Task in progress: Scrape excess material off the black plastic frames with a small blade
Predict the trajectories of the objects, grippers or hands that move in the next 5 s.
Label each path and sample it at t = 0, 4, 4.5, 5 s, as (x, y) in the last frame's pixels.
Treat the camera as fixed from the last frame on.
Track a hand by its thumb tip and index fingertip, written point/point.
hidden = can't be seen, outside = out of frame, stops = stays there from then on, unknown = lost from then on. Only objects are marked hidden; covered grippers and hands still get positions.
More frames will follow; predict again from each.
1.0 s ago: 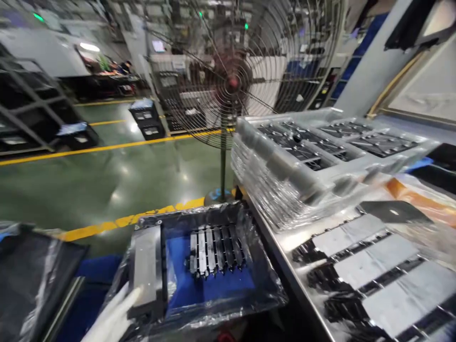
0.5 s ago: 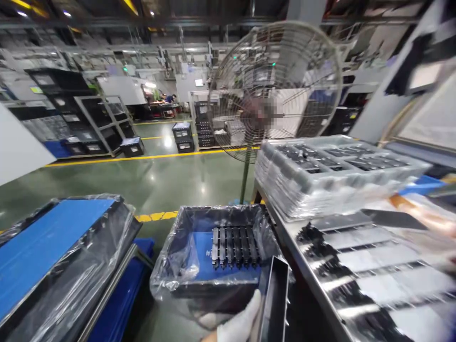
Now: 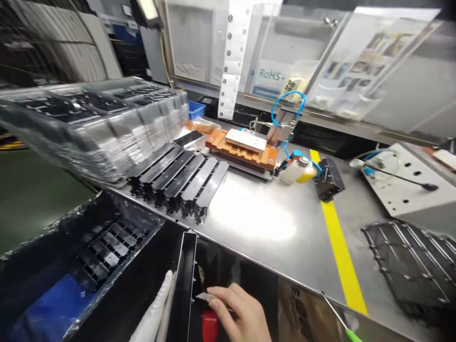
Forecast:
black plastic frame: (182, 290) hidden hidden (192, 300)
small metal scraping blade: (204, 296) (229, 275) (220, 297) (223, 309)
right hand: (211, 300)/(204, 293) (222, 278)/(221, 279) (219, 300)/(213, 314) (206, 327)/(224, 324)

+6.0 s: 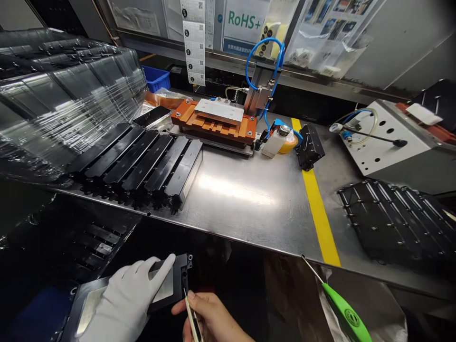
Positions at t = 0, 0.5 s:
small metal scraping blade: (190, 312) (210, 275)
left hand: (134, 284)/(170, 255) (129, 294)/(169, 257)
right hand: (191, 279)/(168, 315) (202, 280)/(195, 266)

